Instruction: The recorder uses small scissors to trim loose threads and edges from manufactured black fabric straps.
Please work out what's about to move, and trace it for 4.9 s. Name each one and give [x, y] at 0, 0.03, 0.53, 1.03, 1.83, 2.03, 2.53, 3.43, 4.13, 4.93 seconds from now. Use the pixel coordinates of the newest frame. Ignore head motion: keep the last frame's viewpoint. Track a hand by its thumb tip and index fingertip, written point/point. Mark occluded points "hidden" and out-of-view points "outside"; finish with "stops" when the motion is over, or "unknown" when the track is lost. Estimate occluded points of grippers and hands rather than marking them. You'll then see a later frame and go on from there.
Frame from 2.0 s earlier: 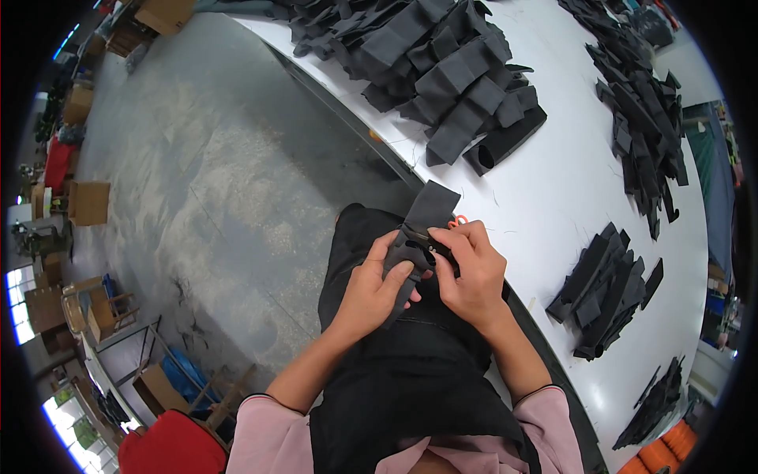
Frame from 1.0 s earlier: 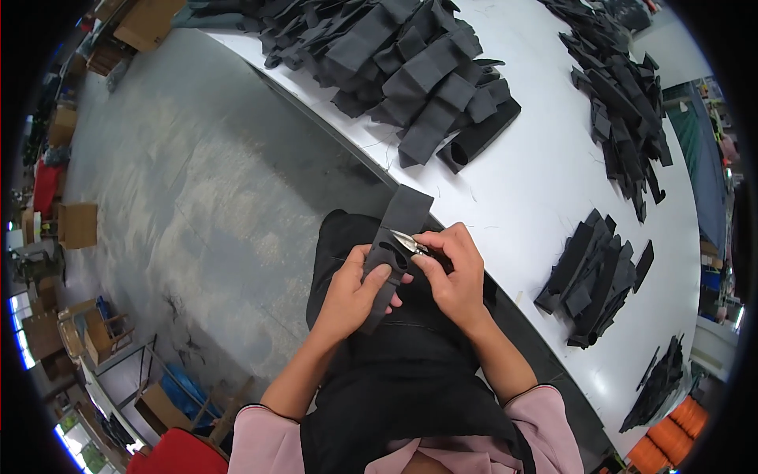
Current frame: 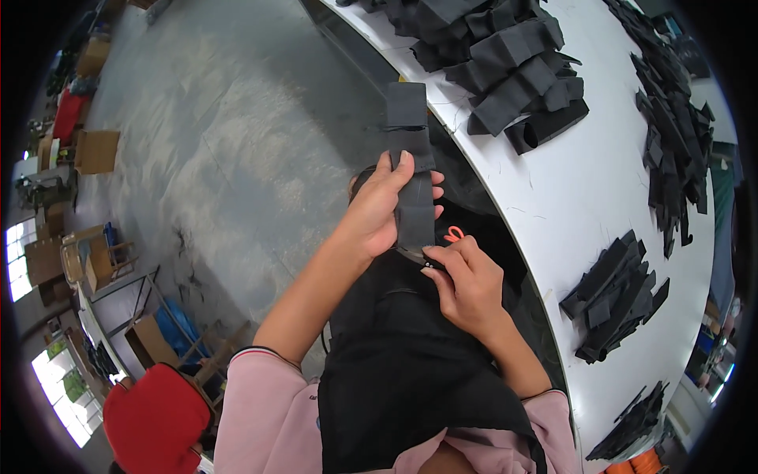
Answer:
black fabric strap with loops: [415, 168] [415, 168] [420, 167] [423, 167] [431, 172] [430, 173] [433, 172] [439, 170] [436, 171] [432, 171]
small thread snips with orange loop: [424, 261] [424, 261] [434, 266] [438, 284] [464, 242] [463, 243] [469, 248] [457, 244] [530, 239] [472, 236]
left hand: [407, 150]/[417, 156] [407, 150]/[417, 156] [413, 149]/[420, 155] [422, 155]/[428, 156] [432, 150]/[434, 151] [432, 154]/[432, 147] unknown
right hand: [430, 270]/[431, 251] [430, 269]/[430, 250] [439, 273]/[442, 257] [442, 270]/[437, 261] [466, 252]/[474, 230] [466, 253]/[472, 232] [466, 255]/[475, 236] [446, 237]/[451, 238] [508, 224]/[502, 237] [448, 244]/[454, 252]

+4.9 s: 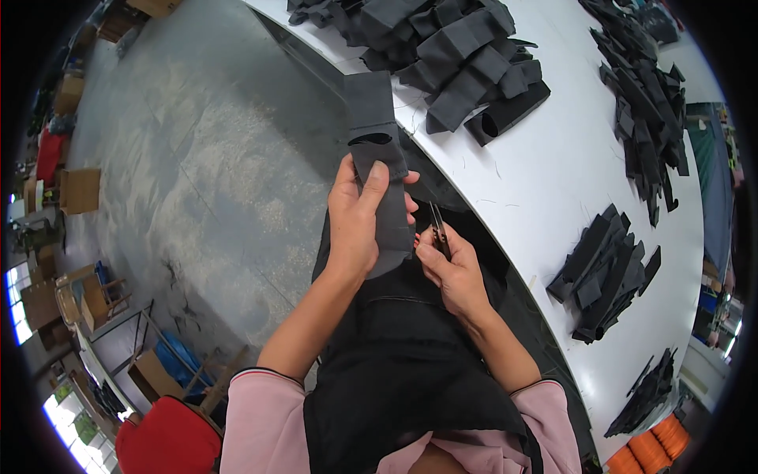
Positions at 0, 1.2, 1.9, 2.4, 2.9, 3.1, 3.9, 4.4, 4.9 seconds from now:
black fabric strap with loops: [390, 175] [388, 173] [408, 229] [406, 249] [396, 244] [398, 240] [401, 244] [408, 248] [404, 219]
small thread snips with orange loop: [439, 233] [409, 246] [434, 224] [434, 188] [451, 254] [452, 252] [454, 255] [439, 242] [415, 274]
left hand: [384, 160]/[387, 158] [374, 163]/[392, 165] [411, 249]/[404, 191] [421, 262]/[398, 237] [415, 264]/[407, 218] [419, 270]/[408, 217] [421, 278]/[404, 230] [425, 281]/[397, 240] [397, 176]/[406, 192]
right hand: [416, 245]/[424, 252] [417, 255]/[417, 237] [435, 221]/[425, 195] [411, 187]/[412, 196] [447, 261]/[456, 239] [448, 261]/[456, 240] [453, 258]/[459, 243] [436, 249]/[445, 232] [418, 275]/[412, 254]

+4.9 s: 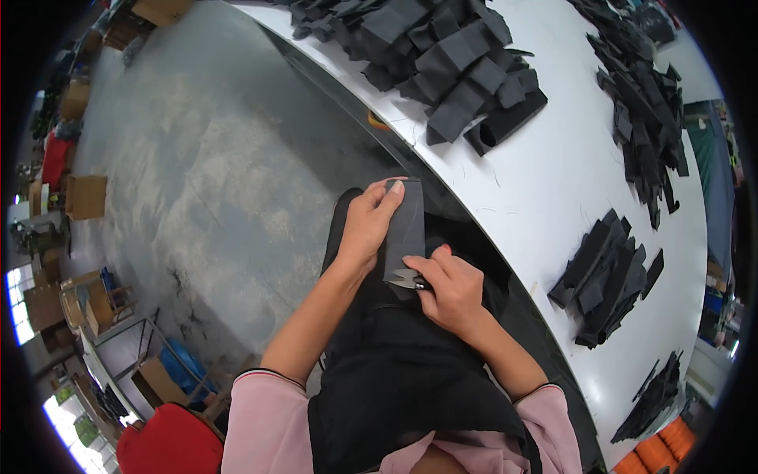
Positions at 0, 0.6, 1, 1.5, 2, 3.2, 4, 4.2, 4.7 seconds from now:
black fabric strap with loops: [405, 228] [407, 245] [404, 251] [405, 252] [398, 245] [418, 256] [405, 251] stops
small thread snips with orange loop: [416, 281] [436, 242] [452, 254] [444, 257] [432, 252] [447, 218] [444, 276] [442, 277] [455, 282]
left hand: [398, 186]/[407, 201] [405, 250]/[411, 242] [405, 240]/[409, 241] [409, 246]/[402, 255] [410, 253]/[396, 257] [403, 250]/[411, 267] [396, 231]/[400, 244] stops
right hand: [419, 282]/[413, 261] [411, 245]/[415, 250] [450, 262]/[459, 246] [444, 262]/[451, 250] [434, 258]/[440, 243] [424, 217]/[432, 235] [438, 282]/[446, 263] [439, 281]/[446, 267] [446, 287]/[449, 272]

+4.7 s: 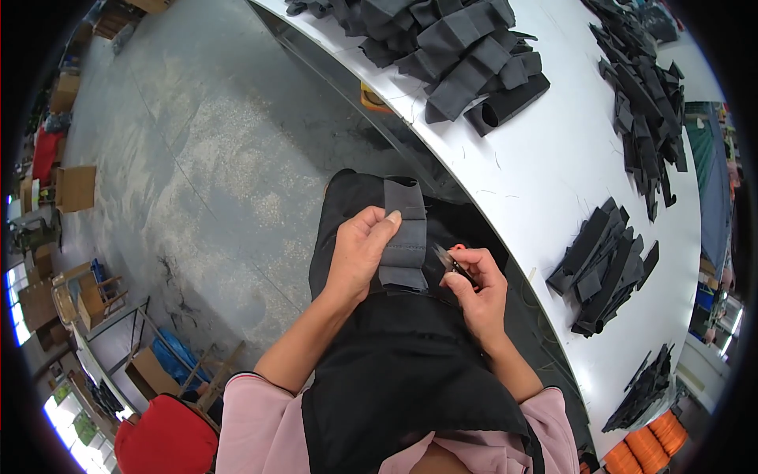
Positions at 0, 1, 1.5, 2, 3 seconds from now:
black fabric strap with loops: [405, 233] [413, 246] [413, 247] [411, 239] outside
small thread snips with orange loop: [455, 267] [436, 267] [433, 269] [446, 264] [527, 173]
left hand: [398, 214]/[398, 230] [406, 222]/[402, 236] [405, 224]/[401, 238] [405, 216]/[405, 229] [446, 30]/[444, 14]
right hand: [446, 272]/[449, 256] [436, 276]/[446, 261] [430, 279]/[441, 264] [425, 266]/[444, 245] [515, 166]/[513, 170]

